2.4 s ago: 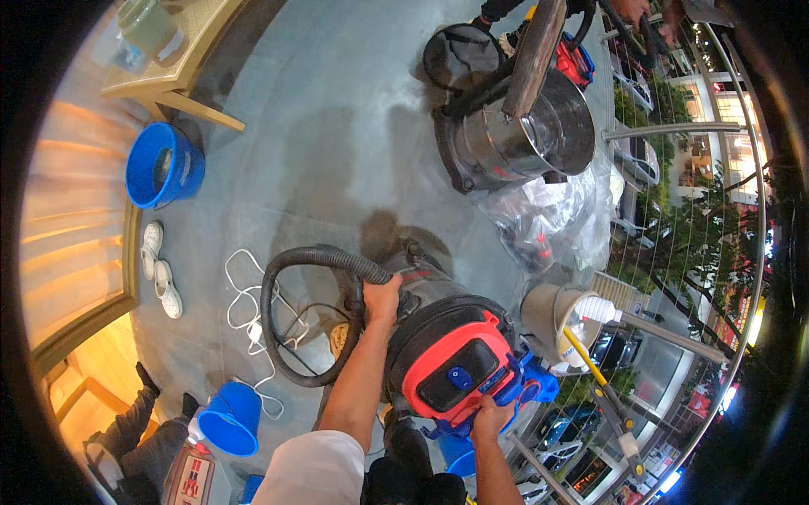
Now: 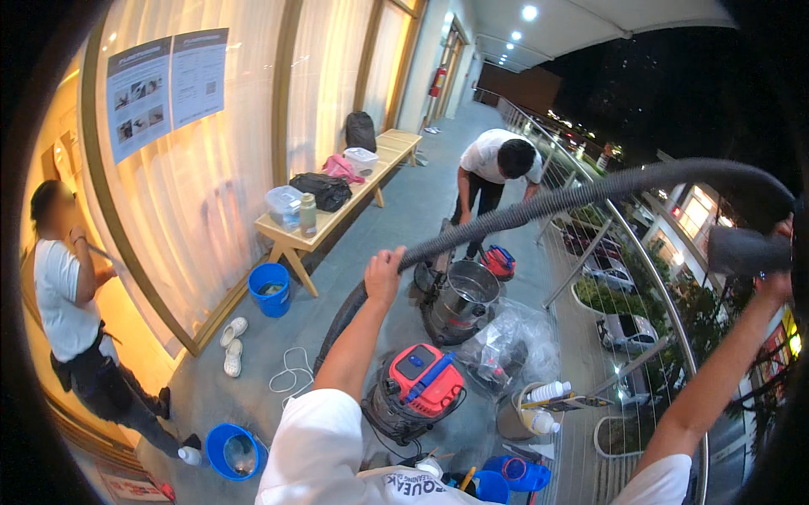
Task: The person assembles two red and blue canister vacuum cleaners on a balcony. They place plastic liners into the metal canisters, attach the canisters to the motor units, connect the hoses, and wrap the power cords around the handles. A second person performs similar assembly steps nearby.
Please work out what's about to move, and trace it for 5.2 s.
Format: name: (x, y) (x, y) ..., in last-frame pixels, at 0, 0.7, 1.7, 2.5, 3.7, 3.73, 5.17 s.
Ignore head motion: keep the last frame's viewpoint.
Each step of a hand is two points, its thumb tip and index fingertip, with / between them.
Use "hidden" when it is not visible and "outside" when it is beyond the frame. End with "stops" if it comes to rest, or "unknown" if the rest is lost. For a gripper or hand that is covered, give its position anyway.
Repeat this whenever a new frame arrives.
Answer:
black ribbed vacuum hose: (556, 202) (484, 359) (500, 303) (534, 284) (332, 299) (336, 283) (429, 277)
left hand: (397, 272)/(403, 249) (431, 358)/(455, 336) (418, 262)/(411, 236) (444, 267)/(456, 268) (383, 306)/(390, 286) (383, 307)/(386, 287) (346, 240)/(349, 200)

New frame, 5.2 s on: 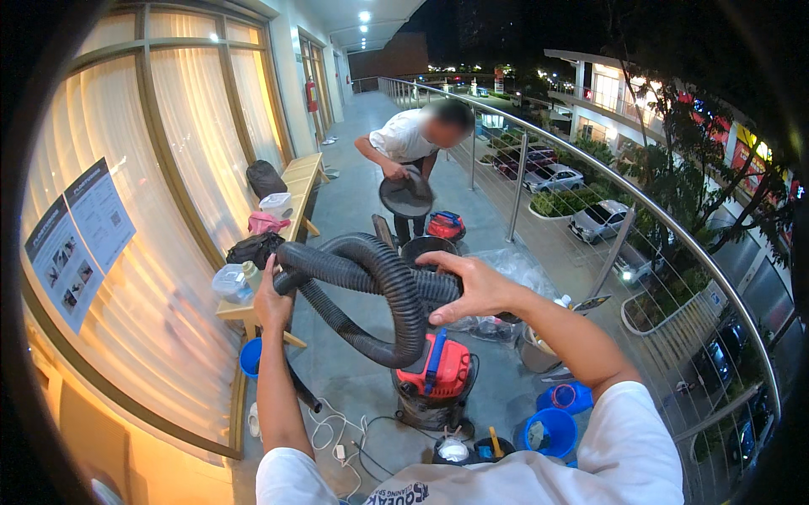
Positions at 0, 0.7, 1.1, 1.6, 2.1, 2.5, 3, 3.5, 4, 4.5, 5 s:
black ribbed vacuum hose: (364, 284) (379, 253) (381, 246) (482, 273) (536, 320) (531, 341) (525, 345) (521, 349) (531, 355) (535, 360) (533, 348)
left hand: (286, 290)/(268, 254) (309, 253)/(294, 219) (324, 251)/(298, 218) (389, 283)/(368, 268) (411, 420)/(412, 429) (413, 425)/(414, 426) (401, 423)/(406, 427) (386, 422)/(387, 428) (413, 326)/(409, 322) (444, 346)/(433, 351) (425, 341)/(413, 341)
right hand: (436, 317)/(424, 259) (447, 293)/(437, 278) (432, 297)/(454, 261) (539, 290)/(546, 281) (557, 342)/(571, 332) (549, 356)/(561, 347) (533, 365)/(546, 358) (524, 370)/(542, 368) (535, 375)/(551, 368) (542, 373)/(559, 369) (543, 363)/(559, 357)

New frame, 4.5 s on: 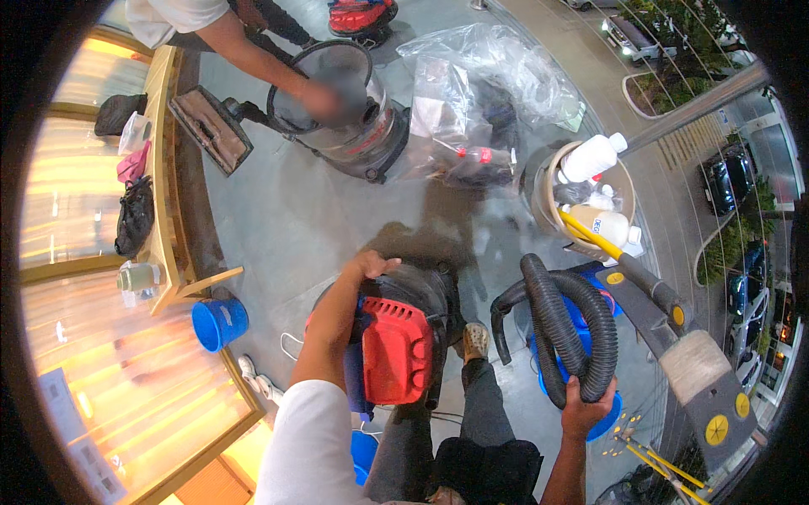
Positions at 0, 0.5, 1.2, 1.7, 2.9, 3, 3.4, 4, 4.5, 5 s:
black ribbed vacuum hose: (564, 328) (565, 313) (563, 310) (554, 307) (547, 292) (551, 296) (568, 301) (566, 294) (625, 290) (466, 301)
red vacuum motor head with blue handle: (382, 348) (382, 348) (365, 351) (367, 337) (378, 331) (378, 331) (378, 331) (368, 331) (344, 379) (343, 395)
left hand: (396, 253)/(381, 258) (341, 322)/(324, 319) (361, 382)/(350, 376) (359, 364)/(350, 360) (338, 263)/(330, 256) (352, 250)/(344, 244) (342, 215)/(337, 213) (363, 365)/(349, 357) (334, 441)/(321, 433) (344, 459)/(326, 449)
right hand: (573, 378)/(605, 366) (579, 368)/(611, 354) (578, 362)/(607, 348) (571, 364)/(600, 346) (566, 353)/(599, 329) (568, 357)/(602, 333) (580, 361)/(612, 342) (579, 354)/(609, 336) (667, 412)/(704, 362) (555, 400)/(607, 327)

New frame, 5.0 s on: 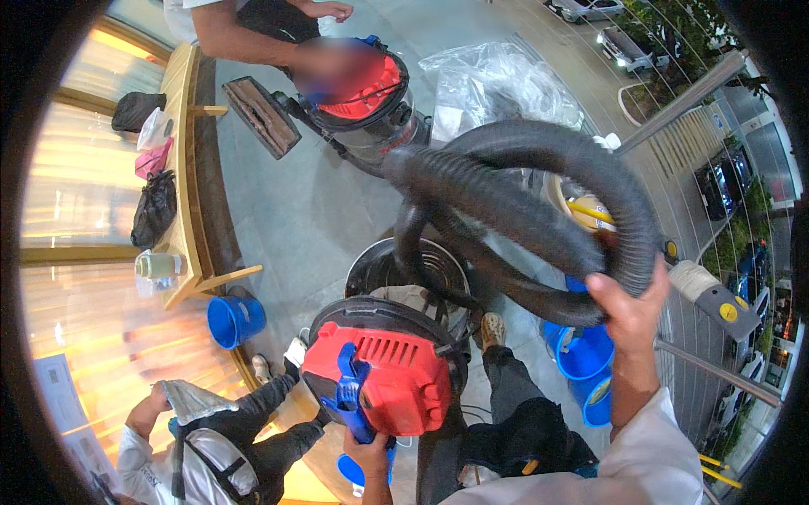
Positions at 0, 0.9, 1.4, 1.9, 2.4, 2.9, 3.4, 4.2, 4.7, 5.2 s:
black ribbed vacuum hose: (525, 217) (370, 248) (385, 241) (399, 242) (421, 229) (415, 256) (394, 267) (400, 270) hidden hidden
red vacuum motor head with blue handle: (377, 372) (399, 377) (402, 380) (398, 379) (394, 385) (386, 380) (374, 381) (368, 382) (369, 348) (373, 325)
left hand: (385, 428)/(366, 420) (402, 438)/(385, 433) (400, 442)/(384, 434) (396, 440)/(382, 434) (388, 449)/(373, 441) (379, 443)/(366, 439) (376, 447)/(358, 435) (364, 441)/(359, 435) (373, 414)/(355, 401) (371, 380)/(356, 369)
right hand: (597, 279)/(619, 229) (408, 247)/(406, 217) (418, 224)/(420, 207) (440, 213)/(438, 210) (466, 213)/(470, 197) (474, 275)/(474, 238) (428, 287)/(438, 261) (436, 282)/(431, 277) (463, 264)/(463, 264) (472, 271)/(471, 268)

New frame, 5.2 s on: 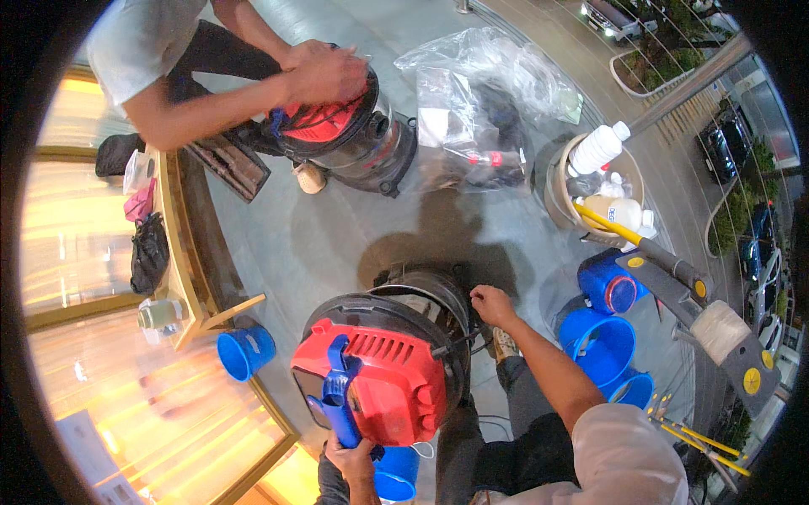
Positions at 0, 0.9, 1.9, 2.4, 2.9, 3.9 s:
red vacuum motor head with blue handle: (370, 376) (399, 361) (393, 359) (383, 361) stops
left hand: (371, 437)/(356, 426) (404, 405)/(390, 397) (403, 398)/(385, 388) (401, 394)/(382, 384) (414, 416)/(410, 413) (428, 394)/(419, 390)
right hand: (474, 300)/(473, 296) (417, 287)/(418, 283) (406, 303)/(411, 285) (397, 261)/(402, 259) (412, 272)/(414, 263) (416, 253)/(419, 254)

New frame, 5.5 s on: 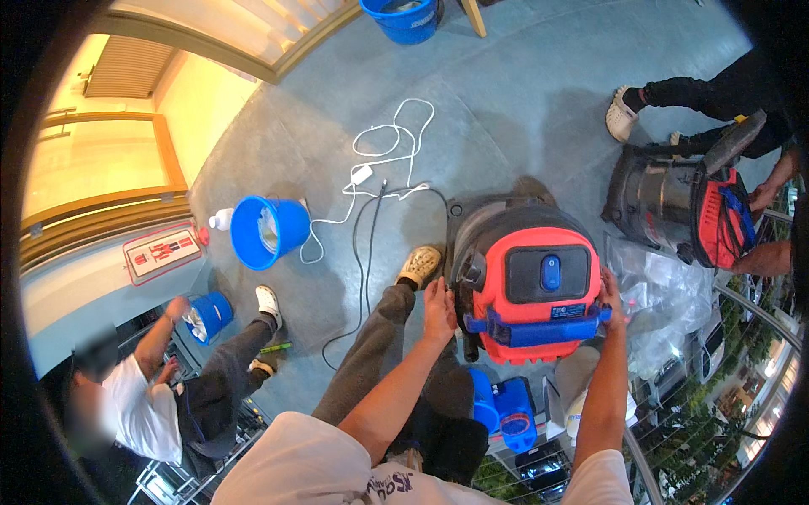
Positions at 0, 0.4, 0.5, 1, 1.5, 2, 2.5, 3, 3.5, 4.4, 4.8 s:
black power cord: (367, 246) (367, 246) (367, 246) (367, 246) (367, 246) (406, 222) (309, 457) hidden hidden (328, 426) (355, 334)
left hand: (446, 287)/(438, 275) (438, 283)/(442, 275) (414, 282)/(419, 279) (349, 243)/(339, 230) (419, 217)/(430, 199) (412, 235)/(411, 234) (336, 431)/(337, 418) (204, 350)/(205, 349) unknown
right hand: (600, 276)/(601, 267) (601, 275)/(590, 268) (614, 271)/(608, 265) (547, 312)/(553, 317) (561, 334)/(561, 344) (564, 333)/(565, 339) (341, 432)/(355, 410) unknown

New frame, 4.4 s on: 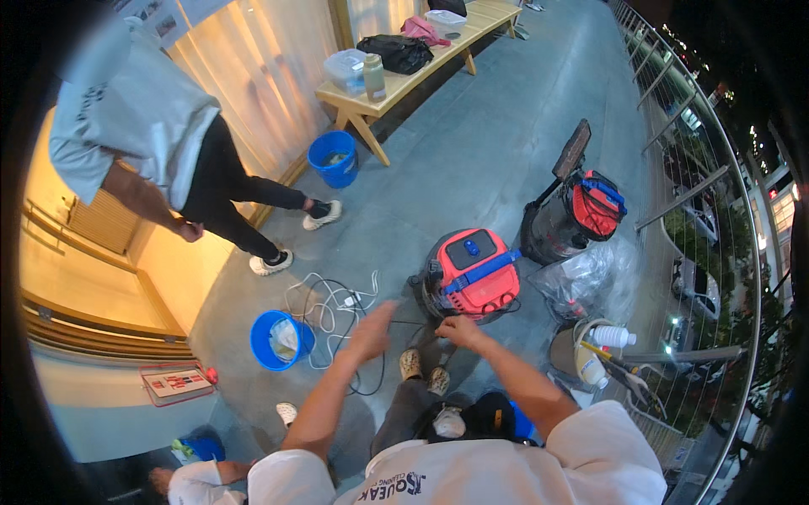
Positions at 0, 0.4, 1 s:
left hand: (385, 338)/(389, 307) (425, 349)/(424, 353) (445, 252)/(455, 253)
right hand: (439, 333)/(443, 331) (431, 333)/(428, 329) (458, 286)/(457, 278)

